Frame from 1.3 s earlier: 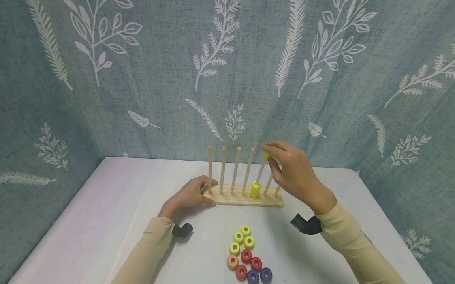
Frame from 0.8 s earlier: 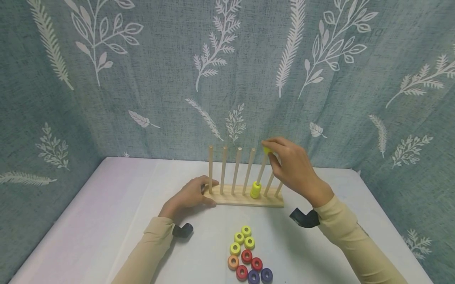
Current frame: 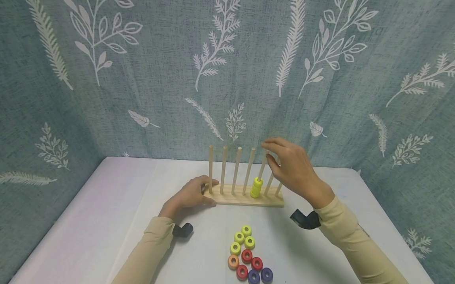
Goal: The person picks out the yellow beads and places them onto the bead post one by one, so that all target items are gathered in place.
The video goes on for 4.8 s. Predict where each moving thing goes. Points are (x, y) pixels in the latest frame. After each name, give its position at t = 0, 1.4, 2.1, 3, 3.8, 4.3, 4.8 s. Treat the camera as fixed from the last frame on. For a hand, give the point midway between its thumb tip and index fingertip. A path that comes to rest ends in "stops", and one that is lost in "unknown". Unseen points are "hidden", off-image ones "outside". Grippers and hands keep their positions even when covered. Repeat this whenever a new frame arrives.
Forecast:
yellow bead: (250, 242) (250, 242) (250, 242) (249, 241) (255, 243) (258, 239) (263, 236)
right hand: (257, 151) (256, 191) (247, 233) (241, 249) (244, 246) (247, 240) (253, 236)

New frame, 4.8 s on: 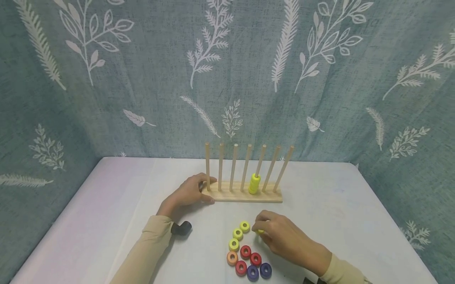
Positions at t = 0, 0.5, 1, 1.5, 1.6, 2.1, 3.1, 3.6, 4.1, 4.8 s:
yellow bead: (261, 232) (265, 227) (267, 224) (269, 218) (269, 216) (269, 207) (272, 196) (272, 187) (272, 179) (269, 168)
right hand: (251, 233) (254, 229) (257, 226) (259, 217) (260, 215) (260, 207) (262, 196) (264, 188) (263, 180) (261, 171)

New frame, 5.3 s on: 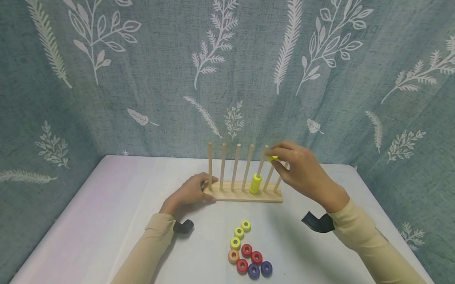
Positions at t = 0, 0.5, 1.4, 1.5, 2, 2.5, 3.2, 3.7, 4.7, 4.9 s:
yellow bead: (272, 158) (272, 147) (258, 173) stops
yellow bead: (246, 226) (246, 226) (246, 226) (246, 226) (246, 226) (246, 226) (246, 226) (246, 226) (253, 218) (255, 216)
right hand: (263, 160) (263, 150) (258, 148) (259, 150) (252, 175) (242, 201) (234, 223) (238, 229) (243, 218) (243, 216)

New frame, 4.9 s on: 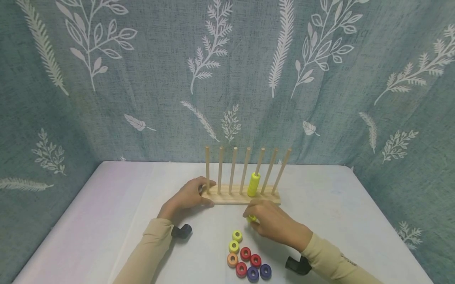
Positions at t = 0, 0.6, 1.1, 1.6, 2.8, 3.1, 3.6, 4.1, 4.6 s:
yellow bead: (252, 219) (252, 216) (255, 209) (258, 205) (263, 188) (266, 184) (268, 179) (267, 172) (266, 164)
right hand: (241, 219) (242, 217) (245, 210) (247, 206) (253, 190) (256, 185) (257, 180) (256, 173) (256, 165)

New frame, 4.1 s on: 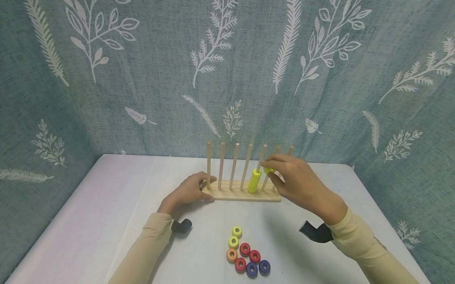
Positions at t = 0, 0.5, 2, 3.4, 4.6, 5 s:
yellow bead: (269, 170) (268, 161) (263, 148) (258, 168) stops
right hand: (258, 170) (258, 162) (255, 147) (237, 196) (231, 235) (230, 235)

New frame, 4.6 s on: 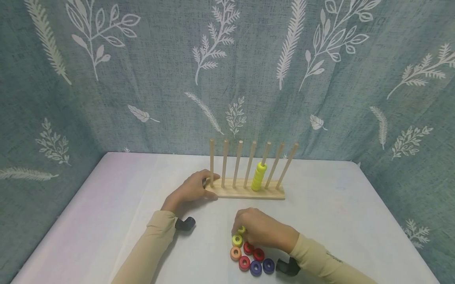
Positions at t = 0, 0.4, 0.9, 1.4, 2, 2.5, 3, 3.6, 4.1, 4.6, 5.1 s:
yellow bead: (241, 230) (241, 230) (240, 224) (246, 216) (252, 208) (259, 199) (264, 192) (266, 184) (269, 177) (271, 168) (273, 159)
right hand: (235, 233) (233, 233) (232, 226) (237, 217) (243, 209) (249, 200) (255, 193) (259, 185) (261, 177) (264, 168) (265, 160)

